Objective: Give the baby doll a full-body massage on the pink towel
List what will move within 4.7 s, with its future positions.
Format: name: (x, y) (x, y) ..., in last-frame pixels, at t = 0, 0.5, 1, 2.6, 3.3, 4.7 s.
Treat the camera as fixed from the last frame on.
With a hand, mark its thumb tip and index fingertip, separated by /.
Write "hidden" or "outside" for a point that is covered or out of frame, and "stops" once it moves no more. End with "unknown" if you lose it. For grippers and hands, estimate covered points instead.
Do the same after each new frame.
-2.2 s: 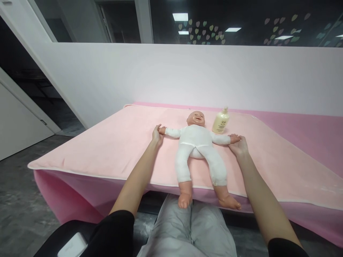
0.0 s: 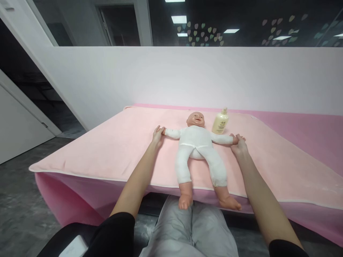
right hand: (237, 135)/(240, 137) (247, 136)/(241, 138) (236, 134)/(239, 137) (235, 136)/(238, 138) unknown

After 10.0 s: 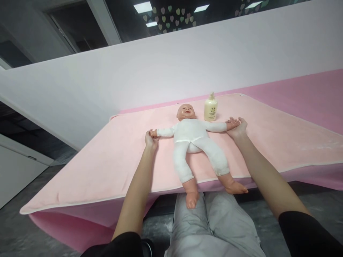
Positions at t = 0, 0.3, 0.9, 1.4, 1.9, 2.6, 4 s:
right hand: (237, 118)/(235, 119) (233, 117)/(233, 118) (230, 116)/(231, 118) (228, 118)/(231, 120) (227, 117)/(230, 118) (228, 116)/(229, 117) (224, 119)/(229, 118)

